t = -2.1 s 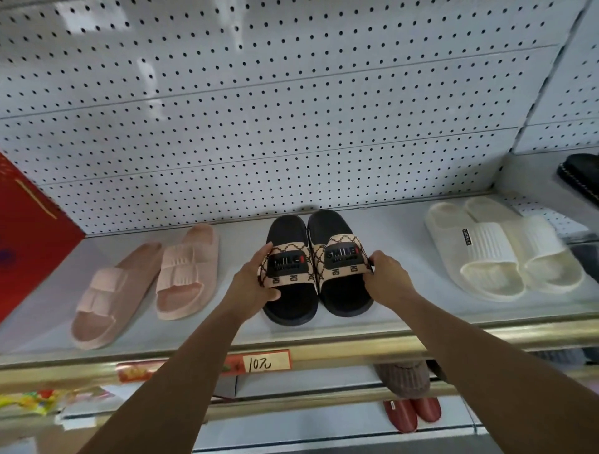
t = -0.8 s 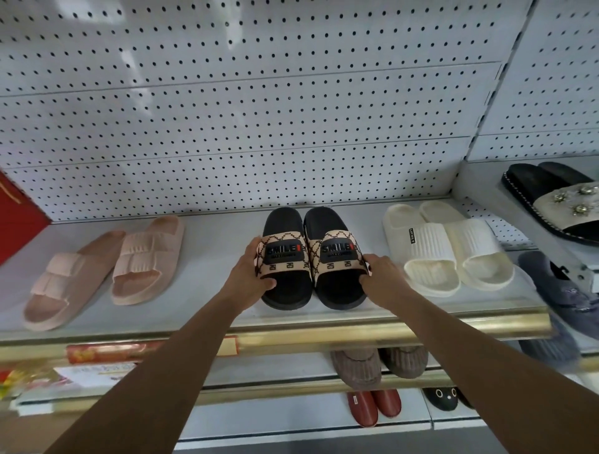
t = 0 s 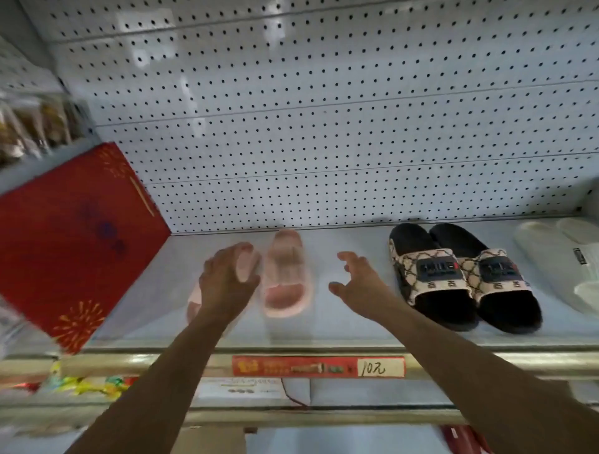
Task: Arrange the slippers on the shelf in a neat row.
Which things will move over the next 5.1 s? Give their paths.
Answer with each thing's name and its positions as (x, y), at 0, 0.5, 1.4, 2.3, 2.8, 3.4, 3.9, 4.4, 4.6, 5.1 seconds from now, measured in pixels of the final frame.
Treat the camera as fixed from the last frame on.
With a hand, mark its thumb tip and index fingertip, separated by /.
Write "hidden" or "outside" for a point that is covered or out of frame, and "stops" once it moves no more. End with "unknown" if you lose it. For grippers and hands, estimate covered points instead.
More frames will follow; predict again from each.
pale pink slide: (225, 281) (226, 286) (281, 280) (284, 276) (273, 276) (273, 276) hidden hidden hidden hidden
pale pink slide: (285, 273) (283, 273) (326, 279) (327, 268) stops
brown corduroy slipper: (495, 392) (495, 392) (495, 392) (495, 392) (495, 392) (495, 392) (498, 372) (489, 363) (489, 361) (482, 357)
brown corduroy slipper: (546, 390) (546, 390) (546, 390) (546, 390) (546, 390) (546, 390) (538, 361) (539, 363) (533, 356) (523, 358)
left hand: (259, 272)/(248, 244) (233, 298)/(218, 258) (284, 291)/(268, 253) (291, 280)/(278, 258) (512, 436)/(515, 436) outside/(506, 403) (537, 431)/(485, 363) (524, 416)/(469, 353) (521, 415)/(466, 352) (507, 406)/(464, 350)
right hand: (330, 281)/(338, 254) (301, 298)/(314, 283) (346, 301)/(352, 290) (367, 300)/(376, 287) (567, 428)/(556, 414) (585, 452)/(595, 427) (521, 386)/(557, 350) (551, 396)/(548, 352) (522, 389)/(545, 351) (523, 397)/(534, 352)

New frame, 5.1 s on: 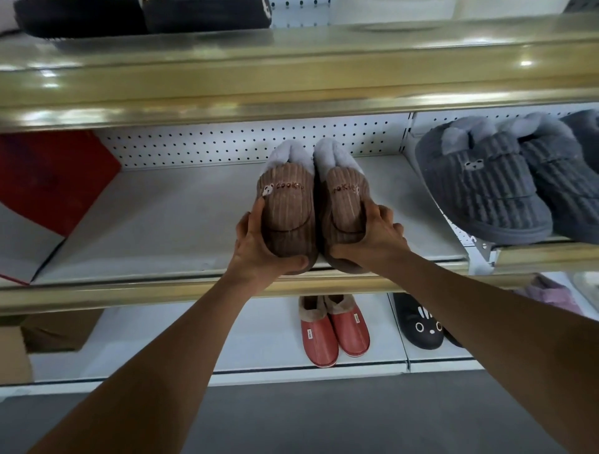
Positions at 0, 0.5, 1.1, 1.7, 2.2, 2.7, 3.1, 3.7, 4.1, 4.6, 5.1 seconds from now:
brown corduroy slipper: (287, 205) (289, 203) (284, 192) (283, 211) (283, 211) (283, 211) (283, 211) (283, 211) (283, 211) hidden hidden
brown corduroy slipper: (343, 203) (346, 204) (339, 191) (335, 205) stops
gray corduroy slipper: (483, 180) (483, 180) (483, 180) (483, 180) (504, 174) (484, 167) (490, 165) (484, 168) stops
gray corduroy slipper: (560, 176) (560, 176) (560, 176) (560, 176) (566, 174) (536, 163) (527, 164) (503, 169) stops
gray plush bunny slipper: (588, 131) (588, 131) (588, 131) (588, 131) (588, 131) (588, 131) (588, 131) (588, 131) (588, 131) outside outside
left hand: (306, 263)/(262, 196) (312, 268)/(269, 207) (295, 250)/(258, 195) (549, 238)/(479, 193) (572, 220)/(479, 173) (529, 213)/(465, 164) (556, 205)/(466, 166) outside outside outside outside
right hand: (328, 251)/(362, 197) (347, 263)/(370, 208) (341, 244)/(358, 195) (576, 243)/(555, 223) outside (568, 208)/(577, 168) (579, 199)/(586, 163) outside outside outside outside

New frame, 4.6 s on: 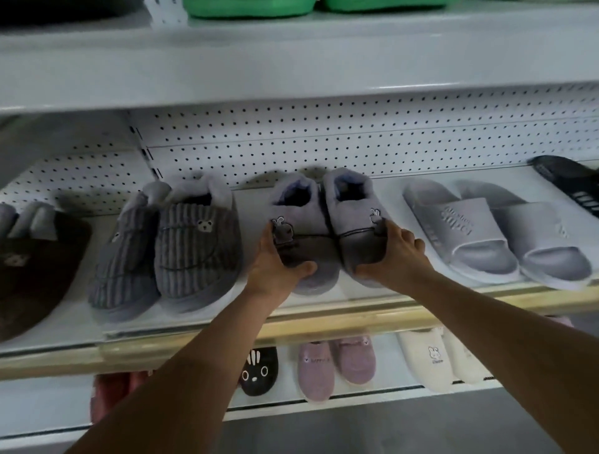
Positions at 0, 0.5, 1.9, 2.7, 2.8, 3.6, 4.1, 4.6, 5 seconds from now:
gray plush bunny slipper: (302, 231) (308, 231) (318, 230) (318, 230) (318, 230) hidden hidden hidden hidden
light gray slide: (461, 230) (461, 230) (458, 229) (472, 214) (477, 212) (480, 218) stops
light gray slide: (533, 234) (533, 234) (537, 226) (515, 206) (516, 205) (520, 211) stops
black Super slide: (571, 183) (571, 183) (571, 183) (571, 183) (571, 183) (571, 183) (585, 198) (596, 206) (591, 206)
left hand: (320, 266)/(277, 225) (321, 270)/(286, 223) (511, 281)/(457, 213) (526, 266)/(467, 201) (542, 257)/(468, 201) outside outside outside outside
right hand: (348, 272)/(382, 222) (354, 269)/(381, 221) (540, 278)/(562, 224) (531, 250)/(543, 201) (534, 250)/(542, 200) outside outside outside outside

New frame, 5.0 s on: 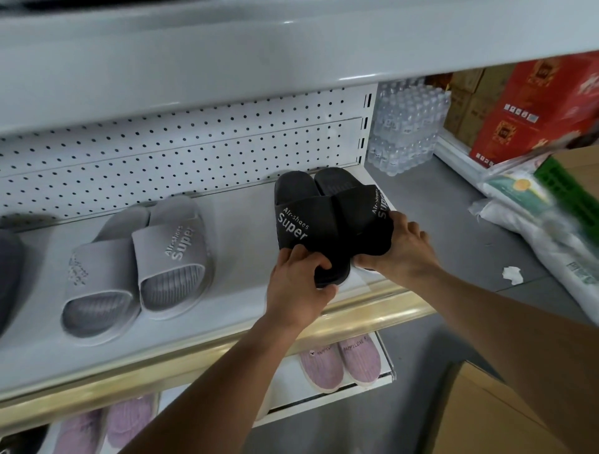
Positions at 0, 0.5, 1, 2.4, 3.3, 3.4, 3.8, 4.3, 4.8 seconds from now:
lilac ribbed slipper: (321, 367) (321, 367) (321, 367) (317, 352) (324, 346) stops
lilac ribbed slipper: (359, 357) (359, 357) (359, 357) (352, 347) (349, 336) (345, 340) (347, 347) stops
cream bunny slipper: (210, 398) (210, 398) (210, 398) (210, 398) (210, 398) (210, 398) (210, 398) (218, 380) (226, 357)
cream bunny slipper: (247, 387) (247, 387) (247, 387) (247, 387) (247, 387) (247, 387) (247, 387) (242, 383) (243, 374)
left hand: (333, 283)/(329, 264) (331, 279)/(328, 261) (324, 270)/(318, 255) (321, 377)/(304, 347) (324, 377)/(315, 342) (316, 373)/(311, 347) (244, 382)/(238, 350) (223, 423)/(200, 370) (223, 408)/(206, 360)
right hand: (354, 260)/(387, 216) (353, 260)/(389, 216) (373, 261)/(396, 229) (355, 380)/(370, 347) (366, 362)/(365, 333) (359, 356)/(360, 334) (262, 389)/(268, 356) (239, 414)/(251, 363) (238, 404)/(255, 363)

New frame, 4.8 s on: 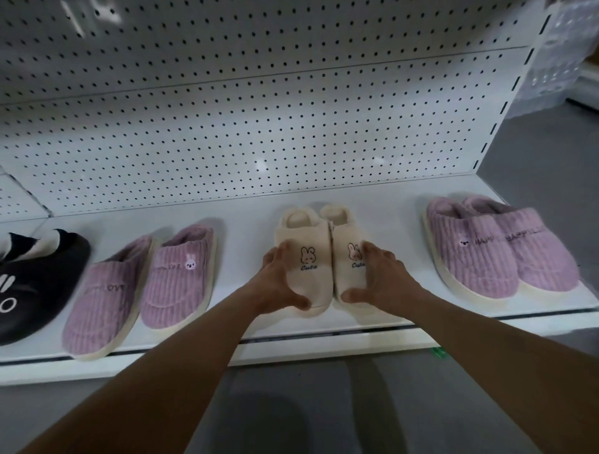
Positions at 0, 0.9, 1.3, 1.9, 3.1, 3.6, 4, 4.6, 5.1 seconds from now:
cream bunny slipper: (304, 259) (328, 254) (328, 254) (328, 254) (328, 254) (328, 254) (328, 254) (328, 254) hidden
cream bunny slipper: (349, 255) (312, 255) (312, 255) (312, 255) (312, 255) hidden hidden hidden hidden
lilac slipper with strap: (106, 300) (108, 296) (119, 280) (138, 275) (142, 268) stops
lilac slipper with strap: (180, 278) (184, 279) (190, 278) (208, 272) (192, 259) (199, 262) stops
black cat-face slipper: (39, 284) (39, 284) (39, 284) (39, 284) (39, 284) (39, 284) (25, 282) (50, 283) (19, 286)
left hand: (310, 305)/(287, 239) (112, 337)/(105, 262) (119, 306)/(104, 250) (117, 301)/(122, 255) (30, 329)/(31, 285) outside outside outside outside
right hand: (338, 299)/(360, 253) (146, 301)/(184, 244) (153, 300)/(192, 234) (183, 288)/(203, 236) (111, 285)/(126, 249) outside outside outside/(24, 290) outside

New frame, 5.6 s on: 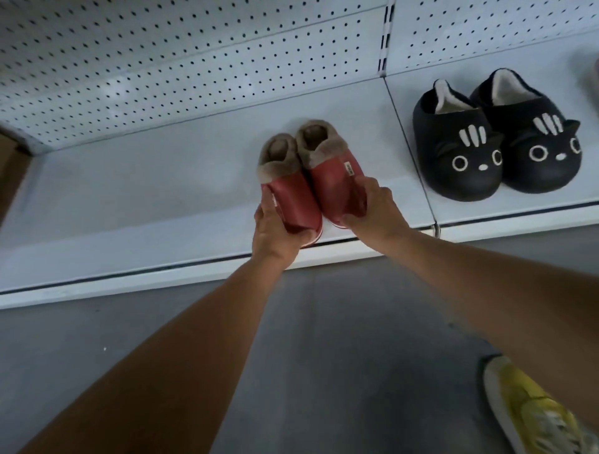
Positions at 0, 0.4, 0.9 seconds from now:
red fur-lined slipper: (289, 187) (289, 171) (288, 169)
red fur-lined slipper: (332, 172) (335, 166) (332, 160)
left hand: (316, 231)/(265, 185) (307, 216)/(268, 166) (306, 211)/(265, 164)
right hand: (337, 217)/(354, 179) (344, 214)/(353, 172) (336, 211)/(349, 166)

